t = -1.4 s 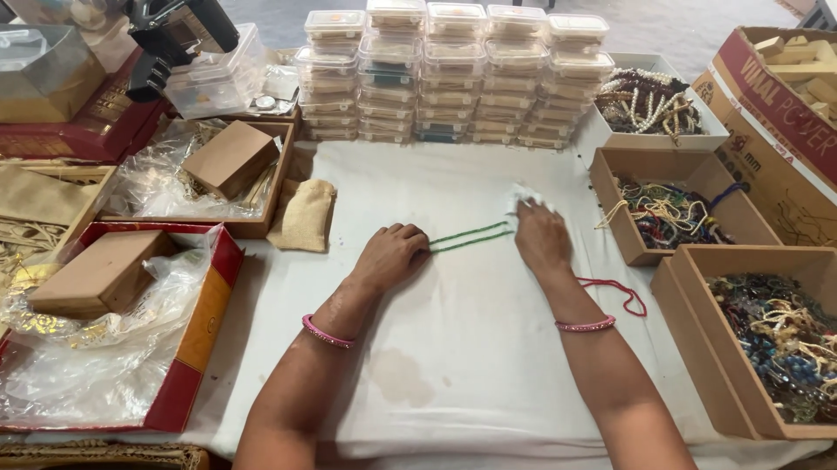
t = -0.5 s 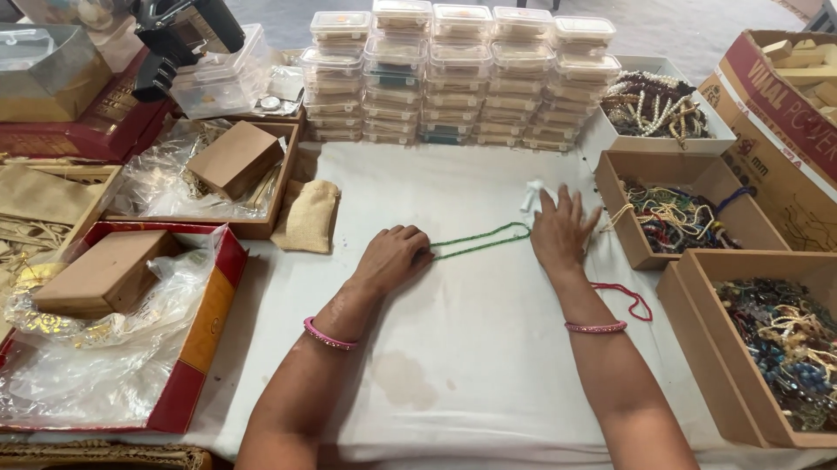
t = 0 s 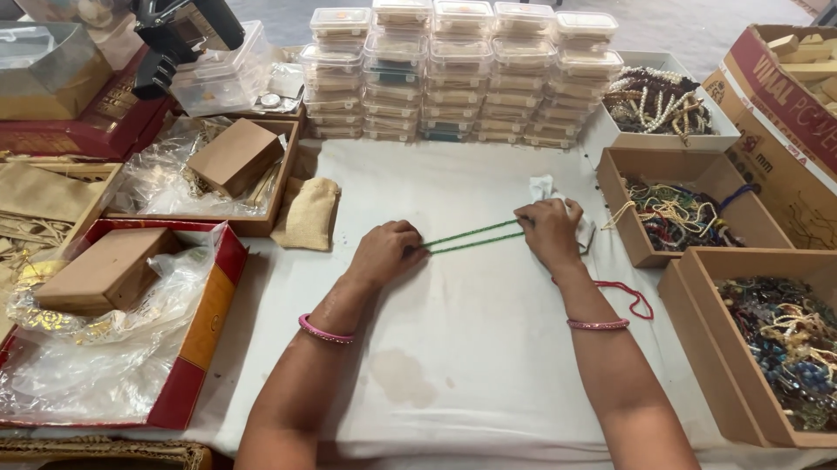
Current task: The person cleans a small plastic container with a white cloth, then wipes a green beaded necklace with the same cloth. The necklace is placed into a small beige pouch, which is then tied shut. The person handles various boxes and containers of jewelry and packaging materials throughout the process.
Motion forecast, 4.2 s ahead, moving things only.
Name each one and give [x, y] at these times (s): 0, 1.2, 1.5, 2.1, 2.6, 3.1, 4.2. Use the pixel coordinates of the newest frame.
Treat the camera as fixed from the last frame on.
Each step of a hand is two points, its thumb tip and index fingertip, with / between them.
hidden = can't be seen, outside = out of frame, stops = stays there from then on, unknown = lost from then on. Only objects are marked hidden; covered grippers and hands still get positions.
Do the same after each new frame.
green beaded necklace: [473, 238] [493, 215] [462, 230] [453, 232] [496, 223] [467, 234] [466, 229]
white cloth: [557, 206] [445, 220] [515, 200] [486, 203] [438, 227] [496, 185] [502, 208]
left hand: [427, 254]/[420, 250] [423, 256]/[421, 250] [422, 251]/[421, 249] [425, 252]/[421, 247] [426, 252]/[421, 249] [427, 247]/[430, 236] [446, 265]/[439, 232]
right hand: [518, 221]/[516, 217] [443, 244]/[428, 227] [506, 221]/[503, 210] [474, 230]/[478, 208] [458, 243]/[435, 230] [508, 217]/[496, 209] [505, 226]/[492, 223]

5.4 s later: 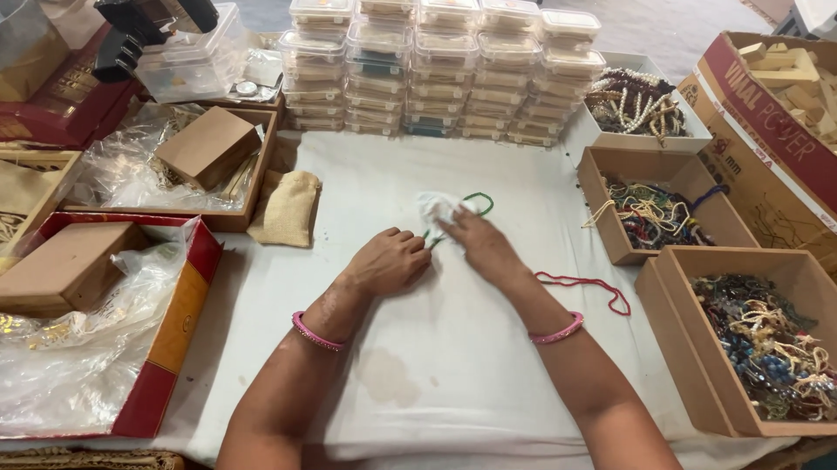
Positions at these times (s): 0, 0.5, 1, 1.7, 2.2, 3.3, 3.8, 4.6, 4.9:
green beaded necklace: [471, 209] [451, 235] [435, 224] [429, 226] [435, 234] [416, 205] [423, 207] stops
white cloth: [443, 209] [530, 204] stops
left hand: [425, 266]/[417, 261] [428, 240]/[416, 226] [423, 210]/[418, 213] [411, 194]/[422, 192] [424, 211]/[434, 219] [413, 219]/[413, 191] [418, 211]/[426, 208] [420, 208]/[428, 207] [425, 208]/[430, 201]
right hand: [470, 237]/[433, 221] [484, 207]/[478, 188] [425, 224]/[425, 212] [435, 228]/[440, 221] [443, 209]/[450, 207] [424, 237]/[426, 227] [433, 223]/[441, 217] [430, 229]/[429, 207] [430, 230]/[433, 225]

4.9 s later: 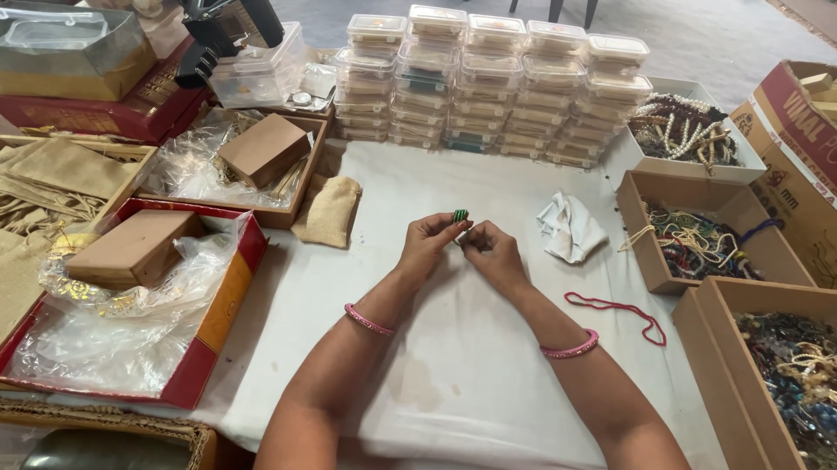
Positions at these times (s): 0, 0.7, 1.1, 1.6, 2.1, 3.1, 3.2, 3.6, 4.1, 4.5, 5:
green beaded necklace: [460, 219] [453, 230] [456, 231] [451, 234] [452, 231] [455, 243] stops
left hand: [461, 224]/[467, 218] [454, 241]/[455, 232] [454, 237]/[455, 234] [449, 234]/[450, 235] [447, 235]/[446, 226] [139, 357]/[150, 350] [140, 356]/[157, 342] [137, 328]/[145, 314] [151, 304]/[140, 316] [169, 314]/[153, 309] [147, 306]/[142, 301]
right hand: [464, 246]/[468, 241] [465, 239]/[469, 221] [461, 241]/[456, 222] stops

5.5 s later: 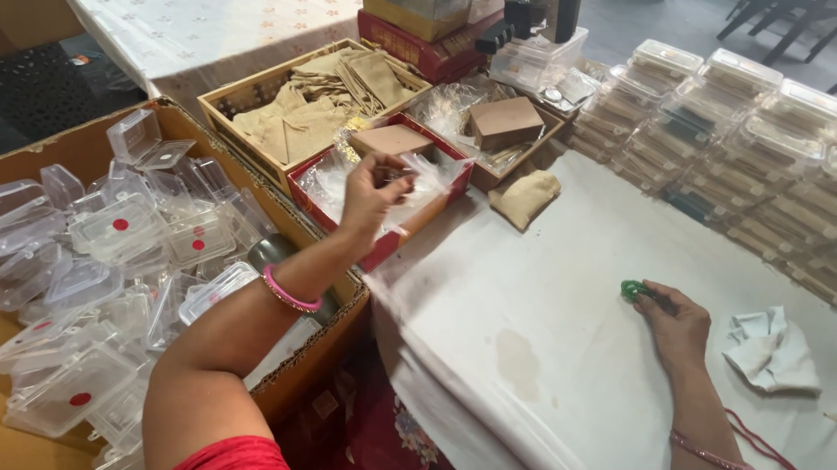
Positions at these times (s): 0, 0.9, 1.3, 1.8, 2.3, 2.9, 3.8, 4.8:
green beaded necklace: [634, 290] [654, 292] [664, 288] [645, 285] [645, 283] [637, 293] [638, 277] [654, 277]
small clear plastic bag: [418, 176] [622, 264] [629, 277] [638, 284] [647, 286] [648, 285] [626, 279] [639, 276]
left hand: [409, 180]/[408, 167] [625, 291]/[629, 276] [629, 277]/[645, 257] [640, 291]/[657, 272] [646, 274]/[647, 268] [656, 265]/[656, 270] [578, 140]/[571, 126] [316, 72]/[301, 54]
right hand: [642, 298]/[645, 283] [662, 300]/[667, 285] [672, 297]/[680, 282] [656, 296]/[657, 283] [643, 299]/[663, 279] [662, 287]/[669, 277] [613, 296]/[617, 288] [633, 296]/[633, 287]

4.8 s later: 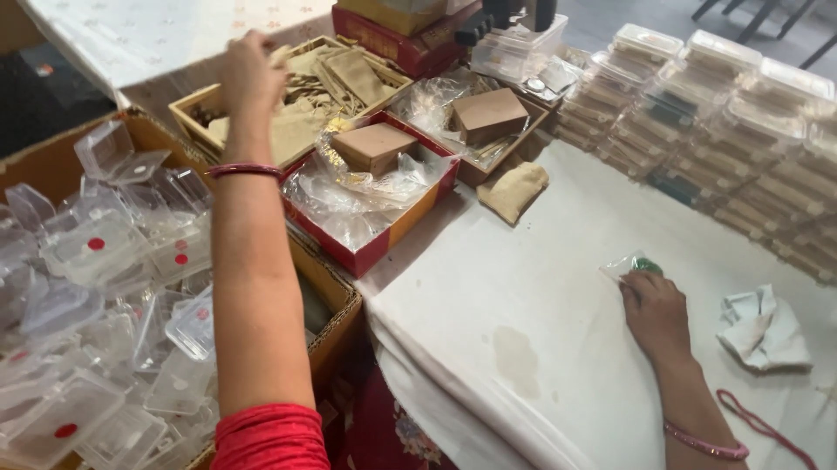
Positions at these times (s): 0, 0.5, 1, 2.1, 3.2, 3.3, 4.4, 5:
green beaded necklace: [645, 268] [649, 277] [628, 277] [631, 271] [600, 264] hidden hidden hidden
small clear plastic bag: [630, 268] [644, 277] [620, 272] [634, 269] [600, 264] hidden hidden hidden
small beige drawstring pouch: [277, 59] [574, 152] [597, 229] [590, 235] [593, 240] [594, 241] [626, 256] [618, 259]
left hand: [289, 66]/[272, 47] [573, 194]/[600, 177] [611, 248]/[609, 231] [592, 256]/[590, 249] [590, 271]/[606, 260] [593, 274]/[608, 263] [603, 275]/[609, 251] [593, 273]/[609, 237]
right hand: [625, 287]/[624, 279] [638, 287]/[641, 283] [620, 279]/[624, 270] [636, 276]/[642, 279] [605, 283]/[595, 273] [605, 286]/[600, 276] [611, 283]/[622, 277] [606, 282]/[603, 277]

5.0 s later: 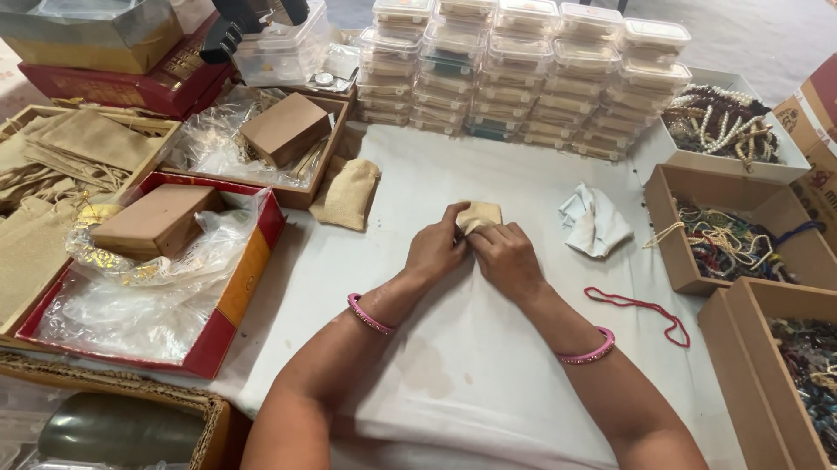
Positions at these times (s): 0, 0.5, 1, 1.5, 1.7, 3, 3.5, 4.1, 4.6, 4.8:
left hand: [466, 240]/[462, 201] [478, 247]/[477, 213] [471, 241]/[459, 233] [471, 248]/[467, 233] [473, 247]/[466, 236] [444, 252]/[461, 228] [445, 224]/[439, 224] [458, 231]/[451, 227] [457, 244]/[457, 237] [459, 240]/[460, 233]
right hand: [479, 244]/[474, 241] [492, 235]/[493, 221] [486, 241]/[487, 221] [478, 253]/[479, 241] [481, 247]/[483, 237] [519, 221]/[513, 218] [486, 243]/[483, 236] [483, 260]/[478, 249] [476, 245]/[477, 238] [479, 249]/[471, 245]

